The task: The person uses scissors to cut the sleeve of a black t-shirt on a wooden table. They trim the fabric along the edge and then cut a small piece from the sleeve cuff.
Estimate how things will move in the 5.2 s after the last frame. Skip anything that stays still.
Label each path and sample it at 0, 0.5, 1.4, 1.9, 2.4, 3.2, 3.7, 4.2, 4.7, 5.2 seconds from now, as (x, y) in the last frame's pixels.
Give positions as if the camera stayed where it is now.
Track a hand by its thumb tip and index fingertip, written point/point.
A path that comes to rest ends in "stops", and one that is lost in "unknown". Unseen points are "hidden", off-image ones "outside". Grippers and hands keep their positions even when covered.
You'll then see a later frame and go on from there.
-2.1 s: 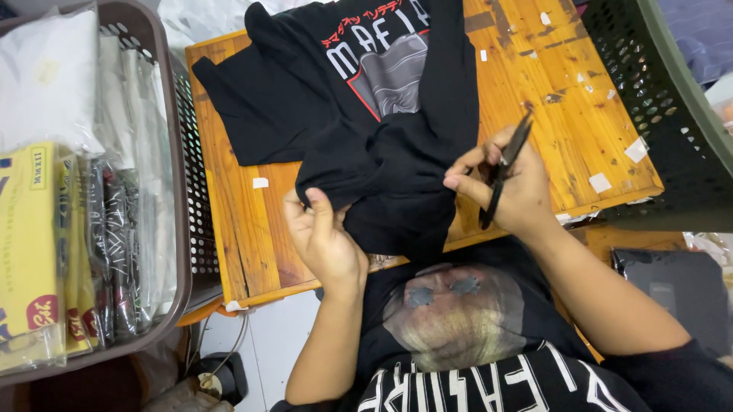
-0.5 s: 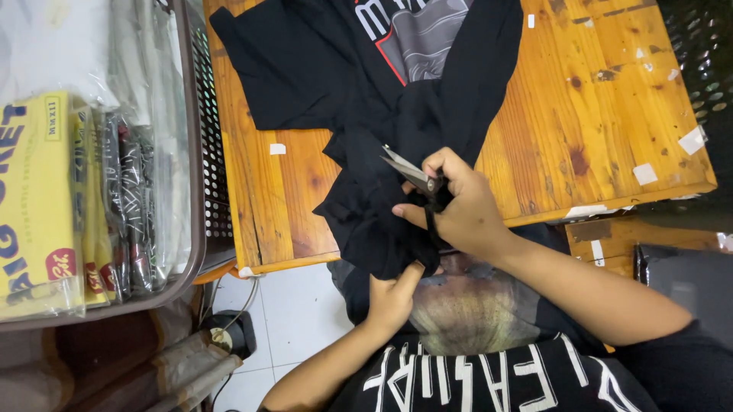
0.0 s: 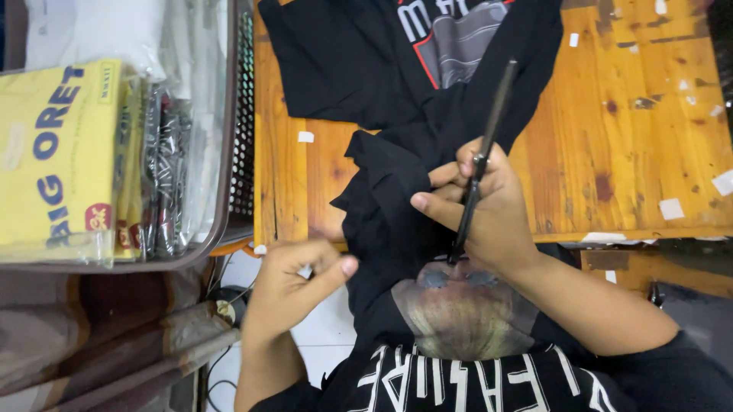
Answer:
black printed t-shirt: (418, 103) (425, 104) (424, 109) (406, 123) (316, 176) (279, 140) (331, 86) (387, 81) (358, 44) (354, 45)
black-handled scissors: (479, 166) (484, 168) (529, 182) (611, 161) (621, 158) (628, 154) stops
left hand: (356, 264)/(342, 282) (412, 207)/(403, 210) (420, 289)/(413, 290) (326, 308)/(312, 319) (11, 347)/outside outside outside unknown
right hand: (420, 199)/(464, 173) (429, 203)/(471, 182) (476, 201)/(509, 184) (616, 182)/(614, 149) (625, 158)/(653, 121) outside outside (630, 52)/(623, 48) outside outside

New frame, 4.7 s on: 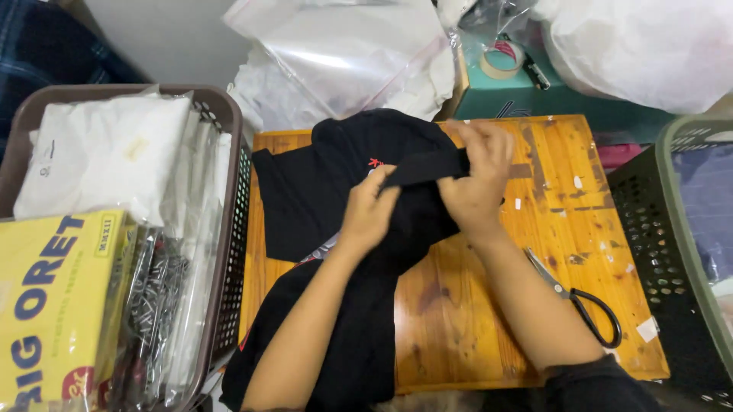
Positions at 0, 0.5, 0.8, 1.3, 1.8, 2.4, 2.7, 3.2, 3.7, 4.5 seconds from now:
black printed t-shirt: (349, 235) (343, 214) (343, 214) (353, 218) (345, 213) (336, 218) (336, 216) (344, 218) (340, 219) (332, 210)
left hand: (398, 192)/(400, 172) (393, 192)/(387, 193) (369, 183)/(382, 214) (331, 180)/(357, 181) (369, 179)/(341, 152) (375, 184)/(384, 190) (384, 193)/(358, 168) (333, 181)/(334, 171) (355, 181)/(342, 158) (374, 194)/(380, 219)
right hand: (450, 169)/(442, 139) (390, 190)/(400, 191) (382, 207)/(387, 179) (445, 174)/(438, 169) (442, 179)/(435, 176) (432, 178)/(431, 178) (423, 182)/(428, 172) (394, 200)/(384, 196) (389, 201)/(390, 197) (423, 192)/(407, 195)

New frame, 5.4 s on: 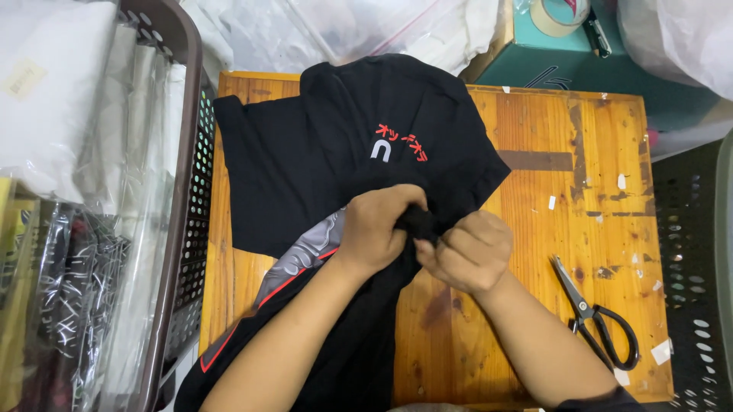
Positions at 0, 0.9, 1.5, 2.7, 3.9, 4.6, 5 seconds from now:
black printed t-shirt: (341, 206) (353, 204) (350, 203) (342, 208) (427, 241) (439, 232) (426, 230)
black-handled scissors: (591, 312) (591, 312) (591, 312) (591, 312) (591, 312) (589, 327) (693, 347)
left hand: (408, 204)/(423, 200) (424, 206)/(423, 230) (437, 231)/(424, 254) (444, 204)/(444, 173) (685, 265)/(705, 243) (687, 302)/(722, 314) (685, 299)/(693, 291)
right hand: (425, 236)/(439, 253) (437, 237)/(439, 235) (437, 210)/(437, 221) (442, 176)/(442, 195) (689, 280)/(662, 229) (586, 350)/(598, 308) (671, 355)/(695, 317)

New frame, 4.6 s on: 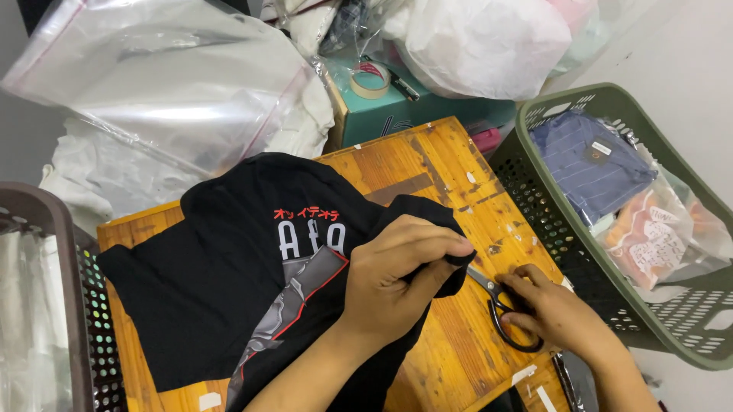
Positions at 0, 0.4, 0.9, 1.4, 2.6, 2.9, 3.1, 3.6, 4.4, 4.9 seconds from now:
black-handled scissors: (500, 298) (547, 277) (517, 273) (513, 270) (509, 273) (519, 260) (502, 253) (482, 240) (500, 236) (517, 240)
left hand: (453, 252)/(467, 250) (446, 251)/(452, 243) (443, 249)/(450, 247) (439, 252)/(449, 249) (436, 253)/(447, 253) (432, 255)/(441, 230) (439, 258)/(443, 234) (436, 243)/(444, 249) (457, 256)/(451, 244) (451, 252)/(460, 248)
right hand: (503, 318)/(496, 279) (533, 290)/(529, 254) (491, 336)/(505, 250) (483, 305)/(511, 250) (482, 315)/(497, 255) (530, 321)/(490, 250) (519, 297)/(481, 256) (450, 246)/(462, 250) (471, 250)/(488, 245) (474, 248)/(495, 249)

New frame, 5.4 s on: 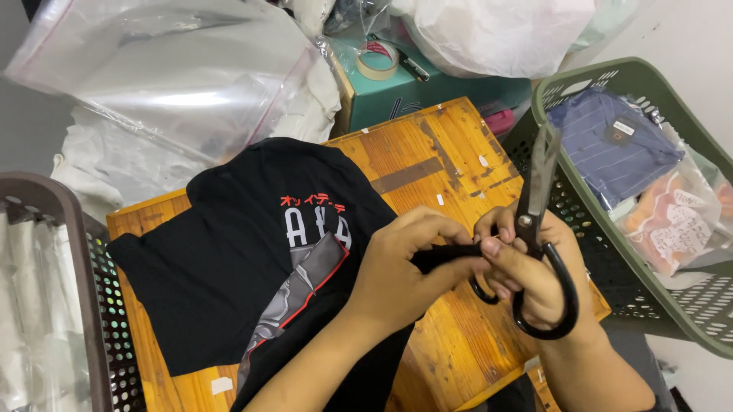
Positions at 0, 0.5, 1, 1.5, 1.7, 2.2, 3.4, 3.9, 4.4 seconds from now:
black-handled scissors: (528, 232) (528, 235) (531, 243) (540, 249) (541, 248) (543, 248) (536, 252) (541, 246) (525, 219)
left hand: (490, 269)/(468, 249) (475, 258)/(481, 266) (468, 247)/(473, 250) (491, 278)/(481, 270) (478, 265)/(489, 270) (467, 246)/(484, 261) (468, 254)/(475, 245) (474, 263)/(477, 254) (468, 254)/(472, 249)
right hand: (484, 239)/(506, 246) (495, 250)/(513, 252) (486, 263)/(513, 260) (500, 273)/(522, 262) (504, 273)/(525, 265) (497, 267)/(520, 262) (490, 269)/(513, 249) (485, 259)/(511, 254) (479, 232)/(505, 233)

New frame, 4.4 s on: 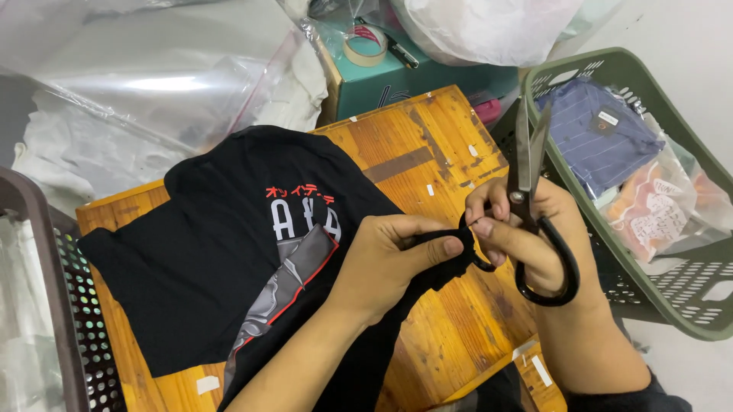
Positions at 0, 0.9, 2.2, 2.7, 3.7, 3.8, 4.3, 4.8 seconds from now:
black-handled scissors: (522, 208) (513, 224) (516, 242) (511, 243) (517, 241) (516, 237) (515, 230) (508, 235)
left hand: (465, 245)/(468, 240) (472, 259)/(475, 240) (445, 236)/(454, 229) (445, 237)/(453, 234) (441, 226)/(450, 210) (445, 230)/(450, 203) (449, 241)/(458, 218) (459, 238)/(468, 247)
right hand: (475, 223)/(502, 224) (468, 229)/(490, 230) (478, 257)/(505, 225) (478, 256)/(501, 226) (488, 264)/(487, 230) (482, 242)/(486, 239) (465, 247)/(495, 244) (469, 249)/(490, 243)

